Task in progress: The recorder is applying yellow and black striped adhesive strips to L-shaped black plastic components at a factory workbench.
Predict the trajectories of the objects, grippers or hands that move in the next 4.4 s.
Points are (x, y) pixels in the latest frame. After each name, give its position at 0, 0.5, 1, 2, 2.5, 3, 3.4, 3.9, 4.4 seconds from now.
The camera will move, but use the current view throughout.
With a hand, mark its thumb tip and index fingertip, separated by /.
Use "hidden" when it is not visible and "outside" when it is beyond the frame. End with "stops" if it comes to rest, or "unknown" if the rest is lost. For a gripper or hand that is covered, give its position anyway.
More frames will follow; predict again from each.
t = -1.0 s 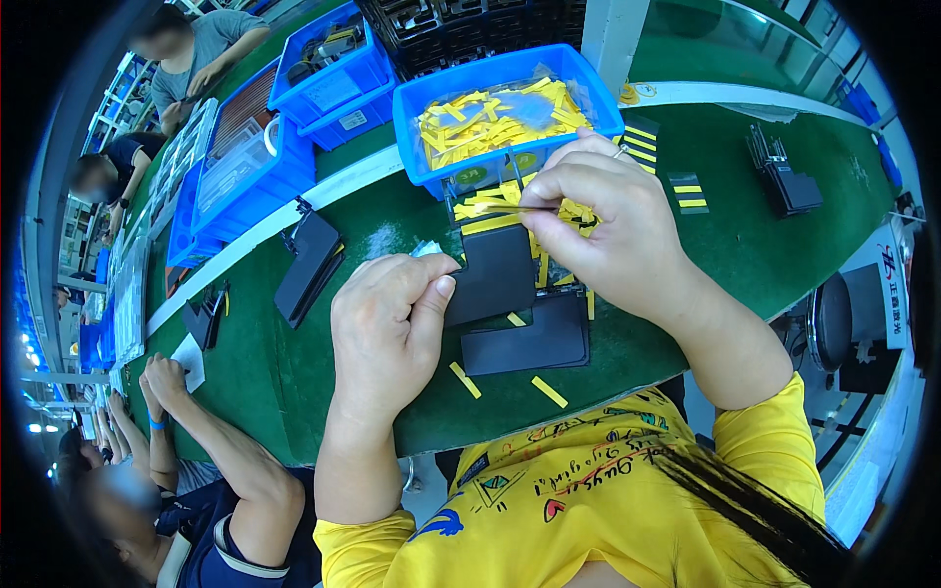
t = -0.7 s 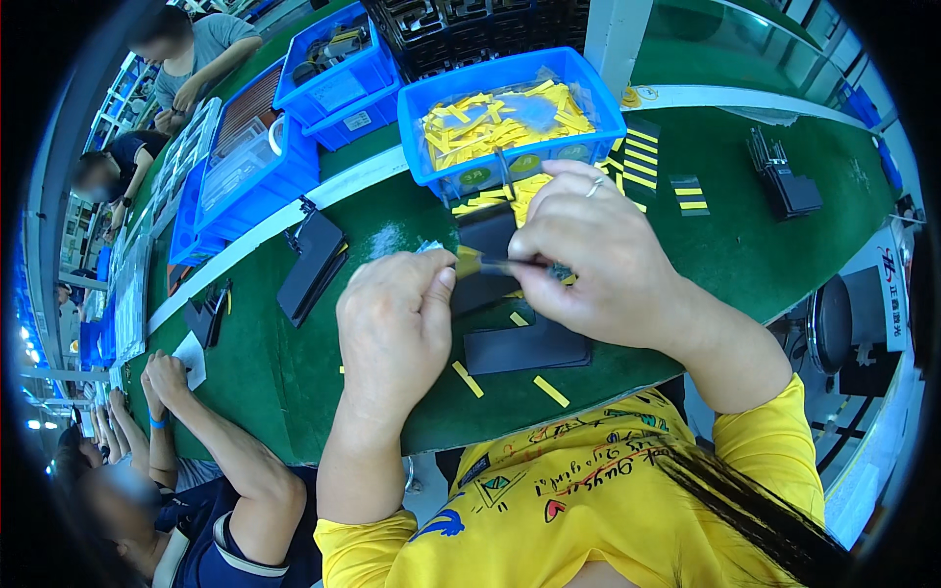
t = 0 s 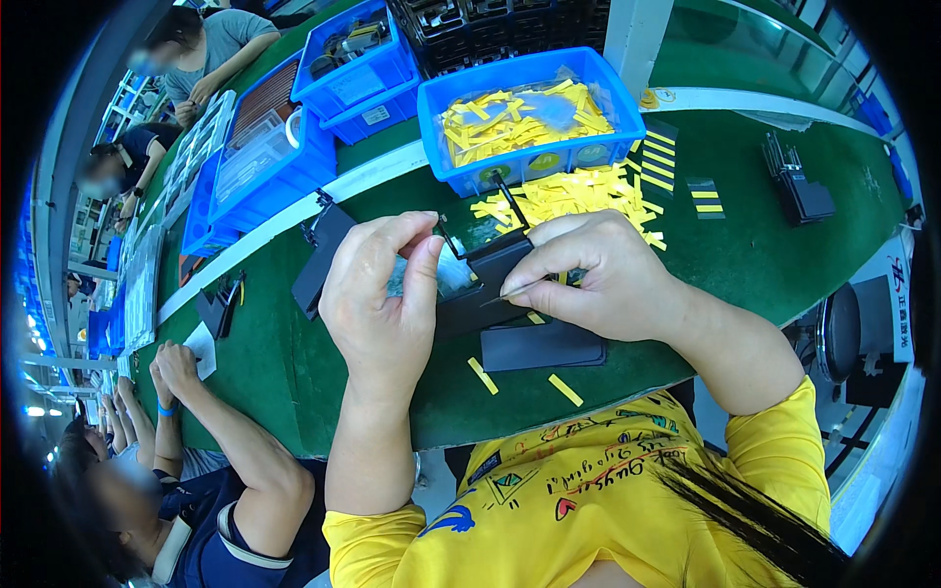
L-shaped black plastic component: (485, 291) (483, 292) (483, 291) (326, 253) stops
L-shaped black plastic component: (556, 344) (556, 344) (556, 344) (556, 344) (556, 344) (551, 318) (527, 295) (527, 304) (520, 295)
yellow and black adhesive strip sheet: (538, 282) (536, 283) (539, 283) (516, 243) (547, 197) (537, 236) (534, 245) (532, 250) (531, 242)
left hand: (433, 239)/(424, 218) (438, 247)/(432, 228) (439, 245)/(440, 233) (431, 245)/(416, 224) (445, 272)/(438, 246) (524, 343)/(522, 305) (493, 298)/(497, 283) (491, 302)/(495, 290) (482, 293)/(484, 284)
right hand: (522, 300)/(515, 289) (524, 299)/(513, 293) (528, 295)/(520, 291) (522, 256)/(513, 233) (549, 209)/(544, 193) (543, 236)/(542, 225) (548, 248)/(541, 235) (544, 250)/(542, 240) (550, 249)/(545, 244)

